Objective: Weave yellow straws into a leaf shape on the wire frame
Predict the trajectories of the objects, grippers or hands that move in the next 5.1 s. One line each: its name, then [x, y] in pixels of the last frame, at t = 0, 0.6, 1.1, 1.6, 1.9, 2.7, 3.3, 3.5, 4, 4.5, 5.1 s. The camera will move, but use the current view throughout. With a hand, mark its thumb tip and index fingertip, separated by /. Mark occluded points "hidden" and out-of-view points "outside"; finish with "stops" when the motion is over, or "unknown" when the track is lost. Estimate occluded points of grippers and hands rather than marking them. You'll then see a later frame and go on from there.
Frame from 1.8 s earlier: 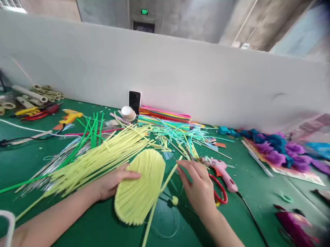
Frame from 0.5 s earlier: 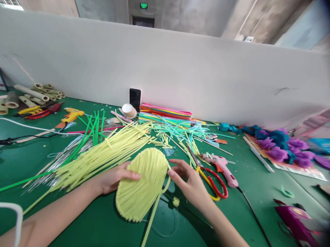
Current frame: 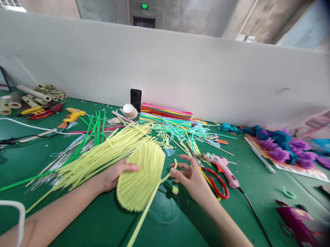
woven pale yellow pipe-cleaner leaf: [141, 177] [141, 173] [142, 173] [143, 173] [141, 170] [139, 166] [136, 159] [137, 158] [133, 167] [146, 181] [146, 181]
left hand: [142, 169]/[147, 162] [143, 167]/[148, 160] [144, 167]/[149, 160] [144, 168]/[150, 161] [142, 164]/[148, 159] [139, 159]/[147, 157] [134, 154]/[143, 155] [133, 152]/[141, 152] [132, 151]/[140, 157] [150, 134]/[152, 132] [179, 110]/[179, 110]
right hand: [174, 167]/[179, 158] [147, 234]/[155, 212] [159, 187]/[167, 191] [164, 179]/[171, 187] [151, 191]/[160, 195] [154, 192]/[152, 174] [164, 185]/[167, 173] [165, 185]/[167, 192] [174, 172]/[169, 171] [185, 111]/[183, 112] [192, 114]/[190, 116]

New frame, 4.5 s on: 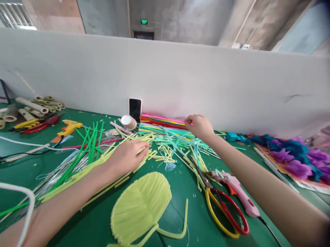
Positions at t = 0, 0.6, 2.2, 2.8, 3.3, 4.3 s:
bright yellow pipe cleaner: hidden hidden [214, 95] [170, 126] [174, 129] [170, 129]
spool of beige twine: [128, 122] [128, 122] [128, 122] [122, 118] [121, 121] [112, 121]
left hand: [150, 151]/[152, 148] [180, 121]/[181, 120] [179, 102]/[182, 109] [149, 126]/[147, 126] [149, 124]/[148, 126] [146, 126]/[147, 127]
right hand: [188, 122]/[186, 123] [194, 124]/[192, 126] [259, 86]/[257, 88] [194, 131]/[191, 132] [199, 136]/[197, 137] [162, 127]/[160, 128]

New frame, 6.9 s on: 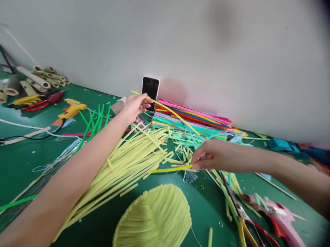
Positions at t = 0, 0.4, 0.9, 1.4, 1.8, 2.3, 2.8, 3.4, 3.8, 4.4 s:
bright yellow pipe cleaner: [199, 166] [188, 172] [210, 172] [229, 179] [234, 181] [232, 195] [232, 197] [260, 179] [216, 109] [188, 122]
bright yellow pipe cleaner: [170, 110] [176, 121] [130, 193] [141, 205] [141, 204] [141, 206] [135, 207] [138, 206] [136, 211] [134, 207]
left hand: [148, 93]/[149, 97] [163, 108]/[162, 111] [119, 193]/[123, 195] [107, 230]/[118, 226] [108, 230]/[119, 226] [105, 239]/[117, 234] [99, 238]/[110, 239] [101, 243]/[112, 240] [99, 236]/[111, 237] [92, 213]/[103, 200]
right hand: [194, 166]/[197, 170] [177, 182]/[175, 182] [186, 186]/[185, 185] [197, 199]/[199, 198] [201, 201]/[203, 200] [211, 213]/[211, 211] [207, 204]/[204, 201] [238, 181]/[235, 181] [210, 109]/[203, 107] [145, 235]/[146, 206]

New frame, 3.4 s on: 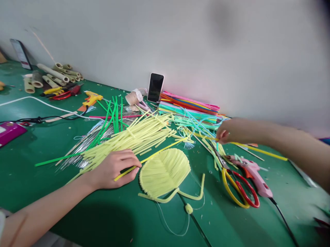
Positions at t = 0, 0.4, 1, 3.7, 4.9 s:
woven pale yellow pipe-cleaner leaf: [164, 173] [164, 173] [164, 173] [171, 157] [169, 157]
bright yellow pipe cleaner: [237, 143] [207, 97] [188, 108] stops
left hand: [136, 170]/[143, 169] [134, 168]/[142, 167] [131, 151]/[135, 149] [175, 177]/[171, 178] [173, 181]/[172, 182]
right hand: [222, 141]/[219, 142] [202, 94]/[198, 94] [165, 161]/[162, 153] [231, 182]/[228, 171] [202, 185]/[198, 182]

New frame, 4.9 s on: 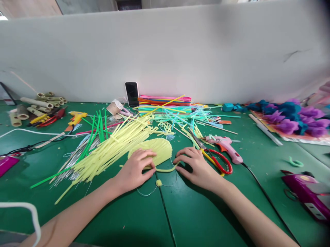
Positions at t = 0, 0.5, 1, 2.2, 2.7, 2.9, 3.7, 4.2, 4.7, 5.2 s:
woven pale yellow pipe-cleaner leaf: [152, 152] [152, 152] [153, 151] [152, 150] [155, 151] [156, 150] [152, 151] [154, 152] [152, 160] [145, 158]
left hand: [154, 169]/[154, 171] [154, 166]/[156, 168] [154, 169]/[164, 161] [154, 165]/[159, 151] [155, 163]/[158, 149] [164, 160]/[166, 142] [167, 162]/[175, 150] [166, 151]/[169, 137] [159, 150]/[156, 139] [163, 144]/[158, 136]
right hand: [179, 166]/[176, 165] [178, 158]/[178, 160] [178, 155]/[176, 157] [161, 161]/[159, 161] [180, 151]/[178, 149] [181, 157]/[178, 154] [178, 154]/[178, 156] [181, 150]/[180, 150] [169, 167]/[177, 164] [163, 160]/[169, 154]

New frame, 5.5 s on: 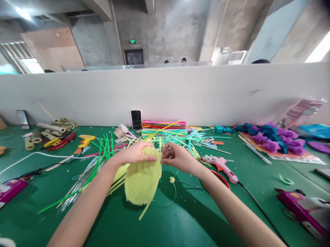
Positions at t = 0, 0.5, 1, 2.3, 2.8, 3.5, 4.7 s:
woven pale yellow pipe-cleaner leaf: [143, 176] [149, 165] [151, 168] [149, 175] [148, 176] [146, 179] [151, 174]
left hand: [159, 158]/[156, 155] [163, 149]/[160, 147] [166, 152]/[162, 152] [165, 148]/[160, 152] stops
right hand: [163, 162]/[164, 155] [164, 151]/[163, 146] [165, 152]/[166, 149] [164, 148]/[166, 161] [163, 151]/[165, 160] [161, 159]/[163, 161] [162, 153]/[165, 159]

